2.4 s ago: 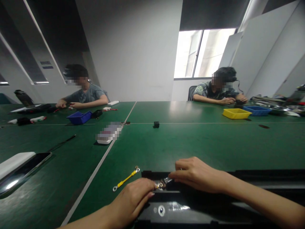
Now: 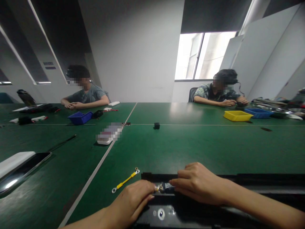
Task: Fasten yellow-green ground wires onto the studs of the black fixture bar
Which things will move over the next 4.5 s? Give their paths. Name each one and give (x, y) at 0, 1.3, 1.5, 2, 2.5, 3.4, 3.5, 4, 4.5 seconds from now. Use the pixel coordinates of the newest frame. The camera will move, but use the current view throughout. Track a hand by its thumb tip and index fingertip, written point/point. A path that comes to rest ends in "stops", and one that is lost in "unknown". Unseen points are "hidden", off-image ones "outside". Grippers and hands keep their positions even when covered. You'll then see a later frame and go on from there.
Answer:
right hand: (176, 188)/(173, 185) (176, 181)/(171, 179) (176, 182)/(171, 180) (176, 182)/(174, 182) (176, 184)/(173, 183) (176, 188)/(171, 184) (176, 189)/(172, 184) (177, 190)/(172, 185) (176, 187)/(172, 186)

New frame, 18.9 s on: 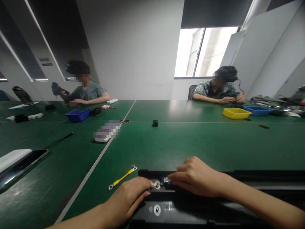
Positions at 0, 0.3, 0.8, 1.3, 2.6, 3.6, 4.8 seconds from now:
right hand: (175, 183)/(170, 181) (175, 184)/(169, 181) (175, 185)/(169, 182) (175, 186)/(169, 182) (174, 184)/(170, 182) (172, 186)/(168, 184) (172, 194)/(172, 190)

